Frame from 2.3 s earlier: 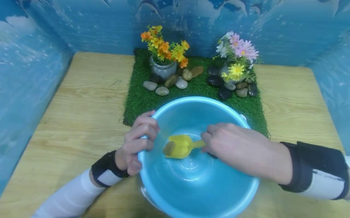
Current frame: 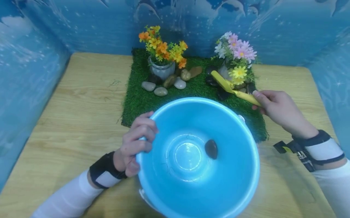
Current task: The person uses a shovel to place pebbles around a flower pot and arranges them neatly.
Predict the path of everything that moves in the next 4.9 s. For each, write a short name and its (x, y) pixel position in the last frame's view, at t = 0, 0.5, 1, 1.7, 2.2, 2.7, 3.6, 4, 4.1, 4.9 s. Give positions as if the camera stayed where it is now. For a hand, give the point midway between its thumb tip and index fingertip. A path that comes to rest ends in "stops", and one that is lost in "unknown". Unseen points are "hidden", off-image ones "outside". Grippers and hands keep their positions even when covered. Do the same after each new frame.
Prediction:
yellow plastic shovel: (233, 91) (247, 93) (203, 129) (195, 161) (203, 158) (222, 126) (208, 88) (197, 88) (197, 88) (223, 84)
dark gray-brown pebble: (211, 149) (211, 149) (211, 149) (190, 188) (185, 195) (190, 149) (185, 85) (176, 86) (176, 86) (176, 93)
right hand: (254, 98) (277, 94) (215, 120) (203, 146) (214, 142) (247, 107) (222, 87) (208, 89) (206, 90) (239, 87)

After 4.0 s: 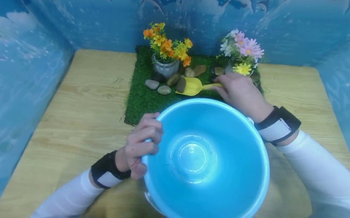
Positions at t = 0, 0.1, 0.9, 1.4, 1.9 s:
yellow plastic shovel: (202, 87) (202, 87) (228, 83) (274, 102) hidden
right hand: (213, 88) (211, 89) (245, 86) (303, 106) unknown

